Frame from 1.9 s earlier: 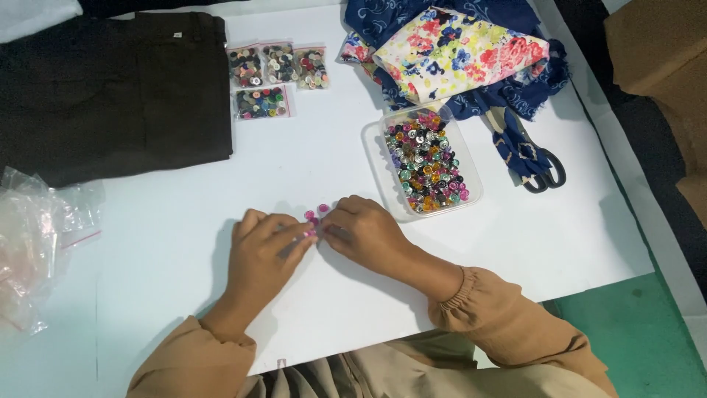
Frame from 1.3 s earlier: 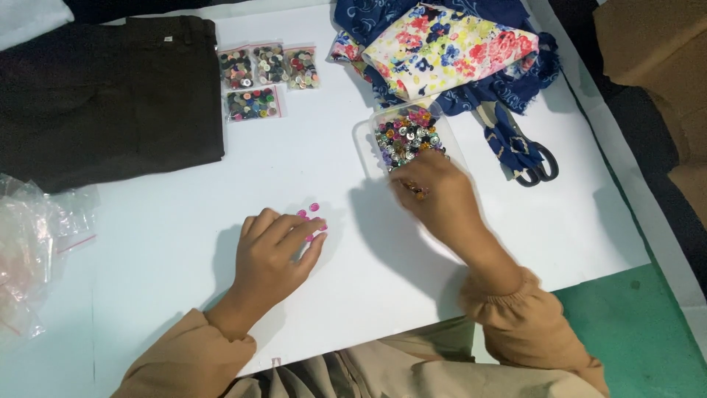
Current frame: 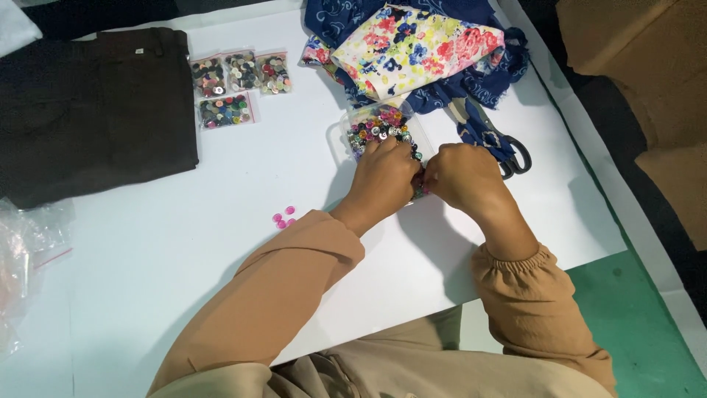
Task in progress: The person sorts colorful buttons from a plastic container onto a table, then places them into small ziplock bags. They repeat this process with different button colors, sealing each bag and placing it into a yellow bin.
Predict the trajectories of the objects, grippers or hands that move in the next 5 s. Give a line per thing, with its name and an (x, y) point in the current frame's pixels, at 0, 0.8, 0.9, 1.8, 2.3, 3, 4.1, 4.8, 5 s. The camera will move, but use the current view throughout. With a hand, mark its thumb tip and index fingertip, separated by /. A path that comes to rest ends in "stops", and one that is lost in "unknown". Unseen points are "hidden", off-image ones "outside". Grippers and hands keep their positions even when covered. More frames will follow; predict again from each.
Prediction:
small clear ziplock bag: hidden hidden hidden hidden hidden hidden (24, 344) (194, 207) (194, 209)
pink button: hidden (389, 174) (388, 176) (290, 253) (283, 243) stops
pink button: hidden (421, 180) (419, 180) (301, 234) stops
left hand: (404, 175)/(411, 174) (384, 178)/(385, 170) (384, 181)/(384, 176) (288, 258)/(285, 252) (282, 248)/(272, 240) (15, 353)/outside outside (191, 207)/(196, 206) (195, 203)/(194, 204)
right hand: (433, 187)/(432, 179) (426, 174)/(423, 169) (424, 177)/(419, 171) (309, 239)/(309, 234) (308, 225)/(310, 218) (174, 315)/(171, 316) (61, 326)/(65, 315) (206, 202)/(200, 197) (199, 201)/(183, 195)

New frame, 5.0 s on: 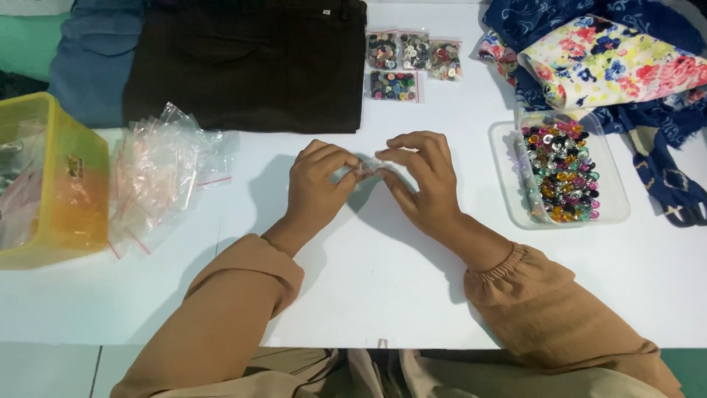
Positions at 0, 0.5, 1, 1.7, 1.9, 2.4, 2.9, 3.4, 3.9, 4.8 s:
small clear ziplock bag: (368, 170) (373, 174) (384, 190) (375, 190) (375, 190) (373, 191) (374, 192) (381, 197) (375, 203) (374, 199)
pink button: (441, 199) (441, 199) (441, 199) (441, 199) (439, 197) (431, 191) (422, 183) (412, 173) (400, 187) hidden
left hand: (360, 166)/(360, 166) (369, 172)/(370, 176) (390, 195)/(391, 160) (391, 195)/(383, 164) (390, 196)/(382, 166) (392, 196)/(384, 165) (391, 199)/(385, 167) (400, 204)/(391, 173) (399, 208)/(390, 180) (398, 206)/(385, 163)
right hand: (383, 164)/(379, 153) (381, 176)/(376, 171) (392, 180)/(381, 172) (438, 189)/(434, 186) (443, 199)/(431, 197) (434, 205)/(424, 201) (425, 205)/(419, 200) (402, 189)/(396, 179) (396, 198)/(390, 185) (426, 209)/(419, 203)

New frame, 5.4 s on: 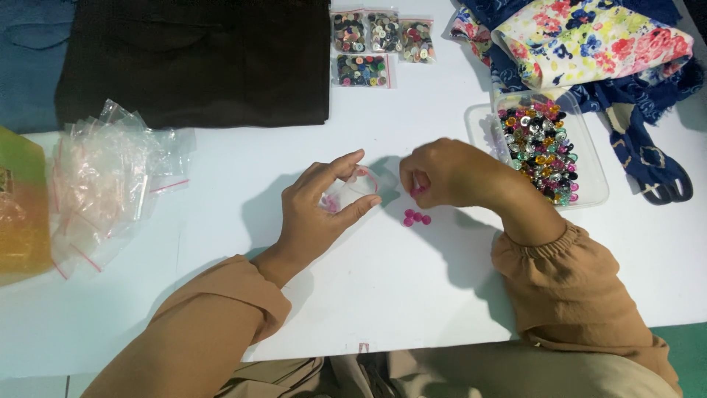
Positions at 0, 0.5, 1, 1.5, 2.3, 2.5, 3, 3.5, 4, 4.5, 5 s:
pink button: (418, 189) (372, 184) hidden hidden hidden hidden hidden hidden hidden hidden hidden
right hand: (423, 197)/(411, 192) (375, 191)/(368, 175) (406, 197)/(404, 186) (411, 230)/(398, 224) (370, 176)/(368, 166) (366, 181)/(365, 175) (388, 175)/(380, 172) (441, 227)/(432, 227) (425, 265)/(415, 267) (374, 194)/(376, 180) (369, 187)/(365, 176)

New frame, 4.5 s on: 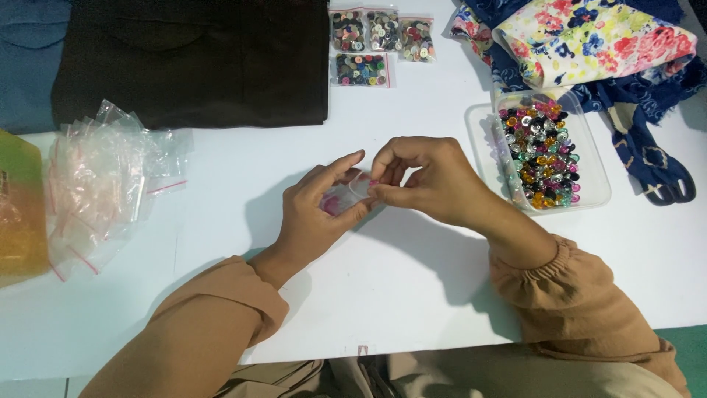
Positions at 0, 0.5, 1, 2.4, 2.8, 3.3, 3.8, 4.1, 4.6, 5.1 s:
small clear ziplock bag: (346, 195) (347, 196) (341, 195) outside outside outside outside hidden hidden hidden
left hand: (370, 202)/(358, 157) (371, 205)/(363, 156) (363, 193)/(358, 150) outside outside outside outside (101, 157)/(105, 142) (510, 163)/(523, 161) (542, 174)/(546, 166)
right hand: (372, 195)/(374, 180) (368, 187)/(363, 177) (373, 190)/(360, 183) outside outside outside (100, 213)/(88, 201) (328, 199)/(322, 192) (595, 133)/(593, 129) (570, 156)/(569, 149)

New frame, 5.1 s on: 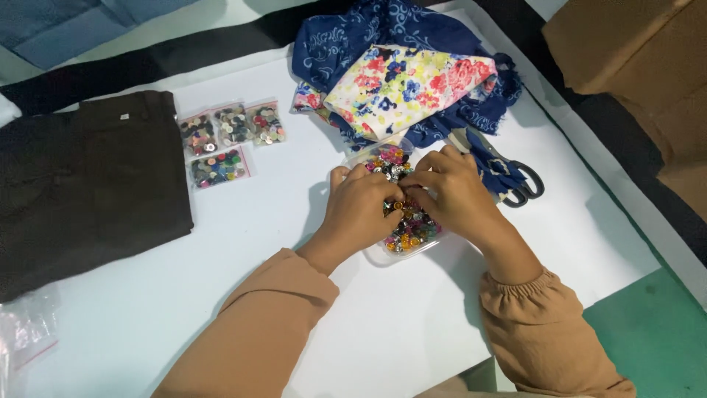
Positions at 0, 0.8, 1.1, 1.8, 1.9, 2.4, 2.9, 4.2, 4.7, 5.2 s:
amber button: hidden (389, 201) (391, 203) (274, 270) (269, 268) (270, 265) hidden (270, 264) stops
left hand: (397, 211)/(398, 202) (388, 206)/(392, 196) (393, 204)/(395, 197) (271, 279)/(275, 266) (267, 274)/(269, 264) (268, 271)/(268, 256) (340, 269)/(342, 258) (368, 251)/(365, 245) (273, 285)/(272, 278) (264, 279)/(264, 271)
right hand: (411, 190)/(406, 185) (411, 207)/(408, 195) (406, 205)/(405, 190) (289, 276)/(304, 279) (287, 262)/(289, 266) (280, 264)/(278, 267) (415, 206)/(409, 203) (400, 209)/(399, 204) (289, 278)/(283, 273) (289, 269)/(284, 268)

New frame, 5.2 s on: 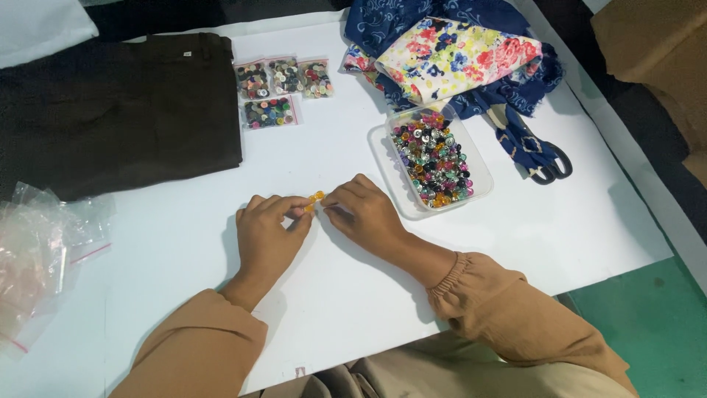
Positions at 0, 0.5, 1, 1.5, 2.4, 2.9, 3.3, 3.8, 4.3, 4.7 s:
amber button: hidden hidden hidden hidden hidden (368, 188) (315, 225) (315, 220) stops
left hand: (305, 215)/(306, 207) (361, 214)/(369, 206) (429, 201)/(431, 192) (434, 185)/(434, 173) (433, 190)/(434, 183) (366, 193)/(367, 187) (309, 234)/(308, 227) (311, 227)/(308, 216) (355, 211)/(359, 202) (410, 144)/(414, 140)
right hand: (330, 208)/(327, 205) (444, 187)/(439, 177) (440, 201)/(438, 190) (446, 177)/(444, 169) (455, 162)/(450, 151) (414, 168)/(406, 168) (337, 220)/(331, 215) (330, 219)/(330, 212) (432, 140)/(427, 131) (451, 140)/(438, 129)

